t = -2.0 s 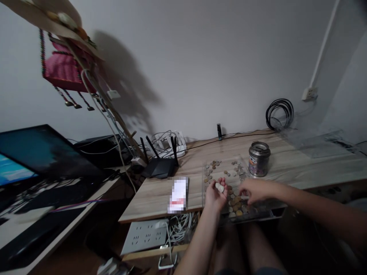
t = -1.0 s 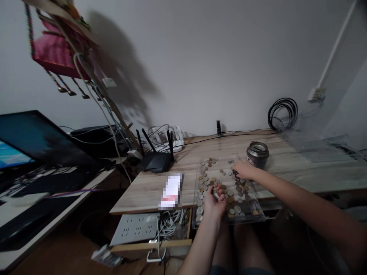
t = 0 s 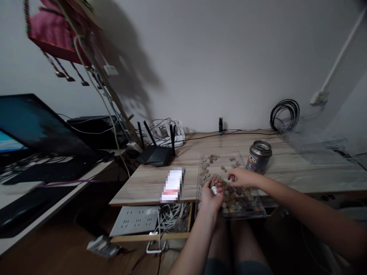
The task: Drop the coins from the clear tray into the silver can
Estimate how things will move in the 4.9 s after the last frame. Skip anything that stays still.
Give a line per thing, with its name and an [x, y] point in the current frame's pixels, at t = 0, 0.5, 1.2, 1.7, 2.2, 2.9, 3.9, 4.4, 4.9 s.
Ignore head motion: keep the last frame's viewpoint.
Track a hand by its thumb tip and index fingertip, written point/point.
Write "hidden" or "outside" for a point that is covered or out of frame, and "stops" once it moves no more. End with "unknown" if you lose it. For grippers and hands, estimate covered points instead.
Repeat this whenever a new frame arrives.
handful of coins: [215, 189] [214, 191] [233, 182] [237, 181] [235, 188] hidden [235, 186] [229, 183] [231, 182]
left hand: [214, 180]/[214, 179] [212, 184]/[213, 181] [238, 179]/[239, 186] [239, 175]/[244, 180] [233, 174]/[246, 179] unknown
right hand: [229, 185]/[227, 181] [227, 185]/[224, 181] [237, 175]/[232, 173] [260, 145]/[258, 145] [258, 146]/[257, 148] [240, 180]/[237, 181] [252, 152]/[250, 153] [237, 172]/[234, 170] [254, 150]/[253, 153]

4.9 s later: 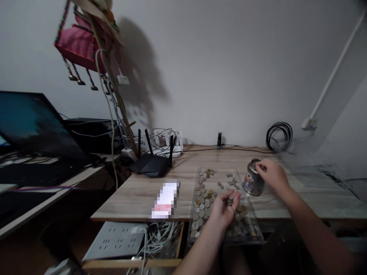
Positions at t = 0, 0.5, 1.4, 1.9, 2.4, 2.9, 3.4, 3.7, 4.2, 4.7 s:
left hand: [230, 196]/[231, 189] [230, 191]/[230, 187] [230, 193]/[234, 189] [223, 186]/[232, 185] [226, 190]/[235, 188] [221, 184]/[233, 182] [222, 188]/[229, 186] [216, 192]/[220, 187] [222, 222]/[221, 220] [221, 220]/[220, 216]
right hand: [253, 169]/[252, 171] [236, 190]/[233, 189] [259, 164]/[261, 166] [252, 168]/[251, 167] [253, 171]/[251, 174] [242, 187]/[239, 186] [260, 164]/[261, 166] [258, 163]/[259, 165] [232, 185]/[230, 184] [236, 198]/[231, 194]

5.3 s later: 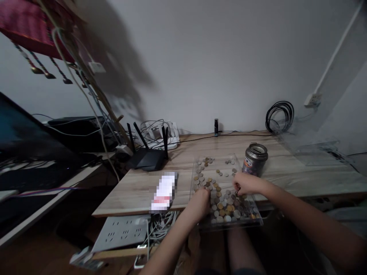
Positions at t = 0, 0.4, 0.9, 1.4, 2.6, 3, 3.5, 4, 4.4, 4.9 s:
silver can: [255, 160] [255, 160] [255, 160] [255, 160] [255, 160] [255, 160] [246, 157] [241, 150] stops
small handful of coins: hidden hidden [211, 199] hidden hidden hidden hidden [209, 149] [218, 156] [211, 158]
left hand: [209, 204]/[211, 201] [212, 202]/[215, 198] [216, 184]/[213, 193] [215, 221]/[218, 213] [215, 168]/[216, 175] [216, 150]/[211, 156] [216, 151]/[213, 158] [213, 147]/[213, 153] [220, 153]/[221, 163] [216, 150]/[216, 159]
right hand: [240, 195]/[238, 192] [240, 197]/[237, 194] [242, 202]/[238, 196] [248, 202]/[244, 202] [242, 159]/[240, 157] [258, 146]/[256, 147] [244, 151]/[248, 139] [214, 151]/[211, 149] [248, 140]/[247, 139] [217, 153]/[212, 152]

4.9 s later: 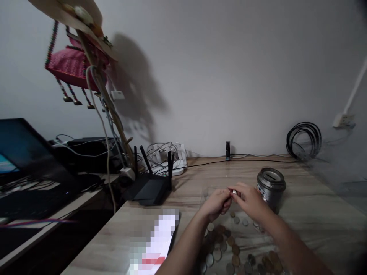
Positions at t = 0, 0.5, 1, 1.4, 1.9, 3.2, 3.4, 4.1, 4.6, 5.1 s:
small handful of coins: [225, 197] [217, 197] [218, 201] [214, 198] [214, 198] hidden hidden hidden hidden hidden
left hand: [232, 189]/[232, 201] [216, 184]/[227, 185] [219, 183]/[223, 192] [217, 180]/[229, 183] [217, 180]/[229, 183] [227, 190]/[231, 190] [222, 205]/[225, 204] [216, 210]/[216, 210] [209, 217]/[214, 210] [211, 221]/[216, 214]
right hand: [234, 192]/[227, 190] [261, 173]/[258, 173] [227, 201]/[222, 201] [272, 173]/[268, 173] [270, 172]/[267, 171] [269, 173]/[268, 173] [259, 191]/[260, 192] unknown

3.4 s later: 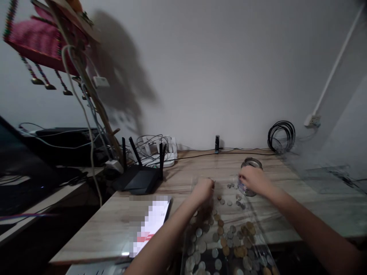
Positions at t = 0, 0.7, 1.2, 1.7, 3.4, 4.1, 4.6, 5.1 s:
left hand: [211, 190]/[213, 189] [205, 194]/[205, 194] [199, 200]/[203, 194] [200, 202]/[205, 197] [206, 192]/[209, 192] [251, 164]/[256, 163] [223, 236]/[225, 231] [222, 240]/[227, 238]

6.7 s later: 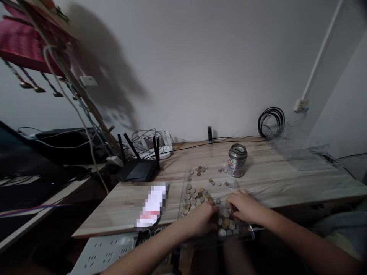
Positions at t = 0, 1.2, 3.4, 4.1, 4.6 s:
left hand: [215, 229]/[217, 222] [238, 145]/[242, 146] [201, 202]/[203, 202] [203, 199]/[205, 200] [201, 197]/[205, 194]
right hand: [234, 214]/[231, 212] [227, 215]/[224, 210] unknown

